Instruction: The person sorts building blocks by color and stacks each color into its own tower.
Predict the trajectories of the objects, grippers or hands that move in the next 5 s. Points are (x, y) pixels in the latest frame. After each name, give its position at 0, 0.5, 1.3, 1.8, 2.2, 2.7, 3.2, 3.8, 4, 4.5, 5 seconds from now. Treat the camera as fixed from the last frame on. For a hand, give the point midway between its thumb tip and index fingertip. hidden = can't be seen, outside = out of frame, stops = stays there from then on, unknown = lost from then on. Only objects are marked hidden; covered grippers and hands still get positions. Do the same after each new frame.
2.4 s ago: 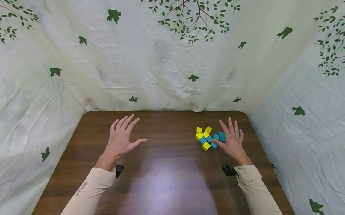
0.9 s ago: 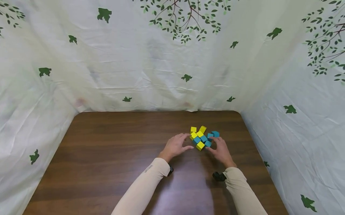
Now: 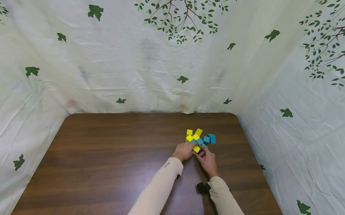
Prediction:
yellow cube: (197, 149) (195, 152) (171, 151) (144, 147) (133, 148) (131, 149) stops
left hand: (191, 150) (190, 152) (166, 151) (140, 147) (128, 148) (124, 151) stops
right hand: (192, 150) (191, 152) (168, 152) (142, 148) (131, 149) (128, 151) (128, 151) (130, 152) (135, 151) (160, 139) (182, 132)

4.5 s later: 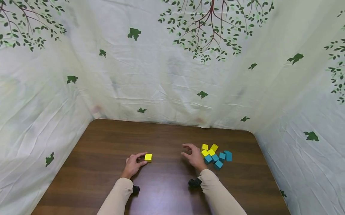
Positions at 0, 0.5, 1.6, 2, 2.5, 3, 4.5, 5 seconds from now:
yellow cube: (205, 147) (205, 147) (204, 147) (203, 146) (202, 146) (200, 144) (169, 155) (161, 157)
right hand: (177, 149) (199, 144) (199, 146) (198, 146) (198, 147) (195, 144) (165, 155) (157, 157)

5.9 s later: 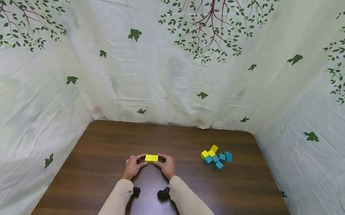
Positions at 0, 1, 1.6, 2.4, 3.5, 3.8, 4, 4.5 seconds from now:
yellow cube: (204, 155) (204, 155) (204, 155) (203, 155) (201, 156) (200, 156) (200, 156) (197, 157)
right hand: (151, 158) (154, 158) (187, 151) (196, 153) (195, 155) (194, 155) (194, 155) (191, 156)

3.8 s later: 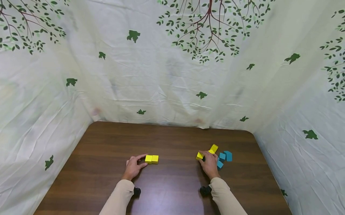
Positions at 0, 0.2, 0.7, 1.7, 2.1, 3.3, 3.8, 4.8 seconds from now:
yellow cube: (200, 156) (200, 156) (197, 156) (168, 151) (158, 152) (148, 156) stops
right hand: (194, 155) (194, 155) (191, 156) (163, 151) (153, 151) (143, 156) (143, 156) (154, 152)

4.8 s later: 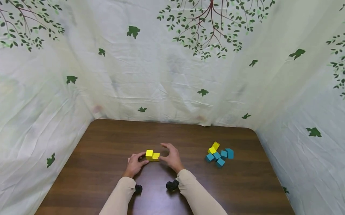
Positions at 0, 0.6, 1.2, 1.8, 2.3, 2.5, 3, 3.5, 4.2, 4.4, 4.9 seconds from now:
yellow cube: (212, 150) (211, 150) (211, 150) (211, 150) (210, 151) (209, 150) (207, 149) (200, 149) (182, 154) (176, 153) (165, 153)
right hand: (155, 150) (197, 142) (206, 149) (205, 148) (205, 149) (204, 149) (203, 149) (195, 148) (177, 153) (171, 153) (161, 153)

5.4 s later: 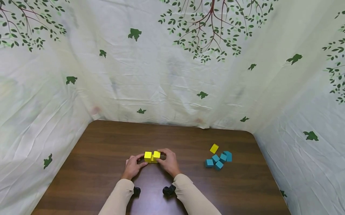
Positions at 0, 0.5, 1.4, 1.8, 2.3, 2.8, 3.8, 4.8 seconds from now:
yellow wedge block: (214, 148) (214, 148) (214, 148) (214, 148) (214, 148) (214, 149) (214, 148) (207, 145)
right hand: (152, 155) (150, 155) (164, 152) (194, 143) (207, 147) (209, 149) (212, 149) (204, 146)

